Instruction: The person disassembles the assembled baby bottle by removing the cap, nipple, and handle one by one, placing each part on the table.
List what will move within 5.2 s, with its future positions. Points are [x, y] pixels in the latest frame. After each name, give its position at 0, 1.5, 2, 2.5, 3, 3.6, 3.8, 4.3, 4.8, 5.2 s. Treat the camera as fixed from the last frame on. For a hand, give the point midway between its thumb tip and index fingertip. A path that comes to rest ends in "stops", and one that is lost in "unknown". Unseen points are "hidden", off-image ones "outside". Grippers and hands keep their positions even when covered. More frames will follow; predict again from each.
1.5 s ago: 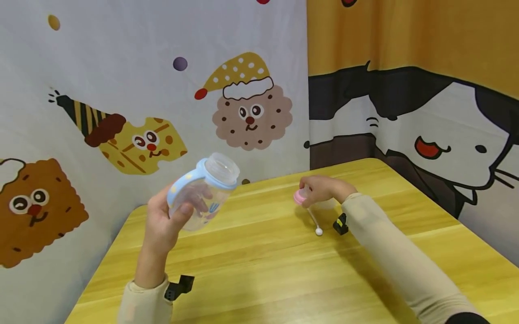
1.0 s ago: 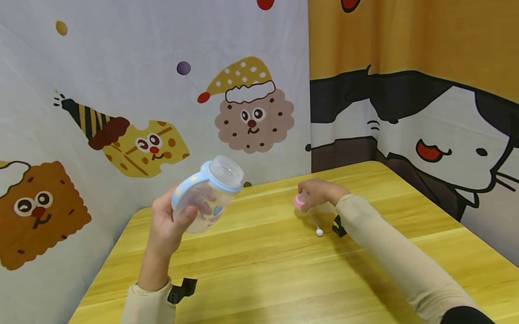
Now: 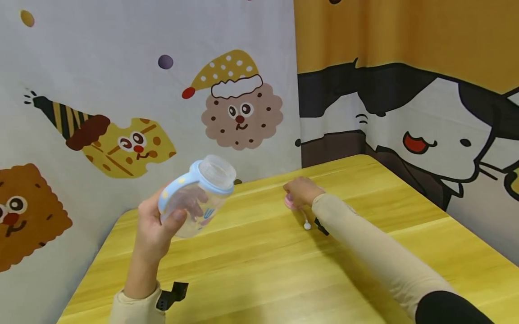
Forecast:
clear baby bottle body: [203, 197] [218, 195] [213, 195] [205, 194] [200, 196] [196, 194] [197, 193] [200, 190] stops
blue and white bottle handle ring: [199, 178] [215, 177] [212, 176] [205, 174] [202, 175] [196, 172] [198, 170] stops
left hand: [192, 198] [210, 194] [202, 190] [190, 192] [187, 190] [182, 192] [183, 191] [187, 191] stops
right hand: [294, 202] [293, 201] [289, 202] [289, 206] [290, 207] [291, 207] [291, 206] [291, 194] [293, 169] [290, 159]

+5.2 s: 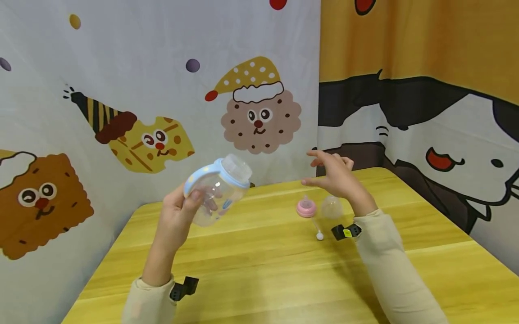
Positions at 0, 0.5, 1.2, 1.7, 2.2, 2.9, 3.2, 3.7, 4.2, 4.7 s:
blue and white bottle handle ring: [221, 170] [215, 166] [216, 164] [227, 168] [231, 168] [242, 158] [249, 153] [255, 140] [254, 137] [255, 135]
left hand: [208, 190] [203, 181] [204, 179] [215, 186] stops
right hand: [306, 167] [293, 165] [258, 184] [245, 193] [243, 189] [247, 188] [252, 183] [262, 182] [265, 178] [269, 173]

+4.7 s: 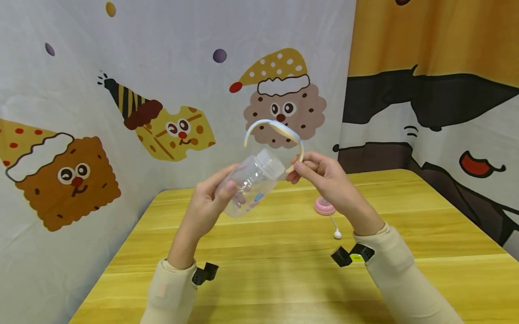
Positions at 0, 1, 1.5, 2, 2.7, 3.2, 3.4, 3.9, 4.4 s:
blue and white bottle handle ring: [281, 129] [281, 137] [283, 145] [283, 153] [288, 169] [287, 180] [287, 187] [289, 195] [287, 197]
right hand: [294, 167] [300, 165] [300, 171] [300, 178] [304, 188] [306, 196] [307, 199] [310, 204] [308, 206]

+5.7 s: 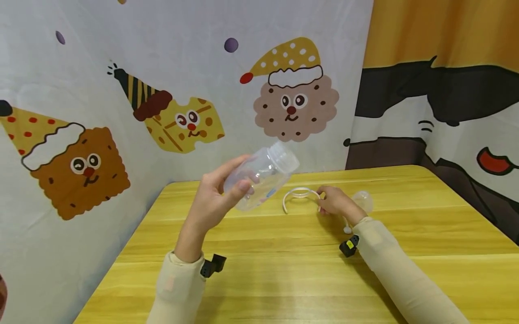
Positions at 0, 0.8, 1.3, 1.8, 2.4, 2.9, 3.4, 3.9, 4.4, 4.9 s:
clear baby bottle body: [263, 176] [265, 168] [266, 169] [273, 175] [275, 184] [269, 185] [260, 189] [262, 198] [259, 195] [258, 194]
left hand: [254, 170] [259, 168] [264, 170] [270, 175] [277, 185] [274, 184] [266, 187] [265, 196] [262, 192] [261, 191]
right hand: [319, 198] [320, 179] [305, 178] [297, 183] [293, 189] [301, 177] [314, 169] [315, 167] stops

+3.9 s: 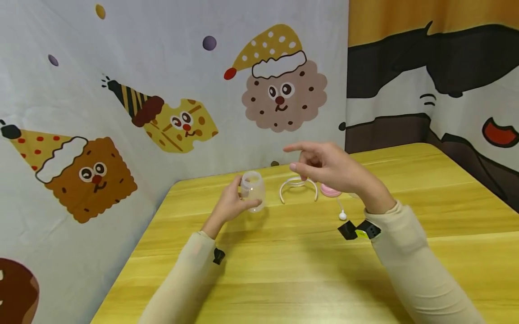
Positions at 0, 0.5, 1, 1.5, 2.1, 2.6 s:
right hand: [289, 161] [291, 159] [292, 158] [293, 154] [303, 148] [305, 146]

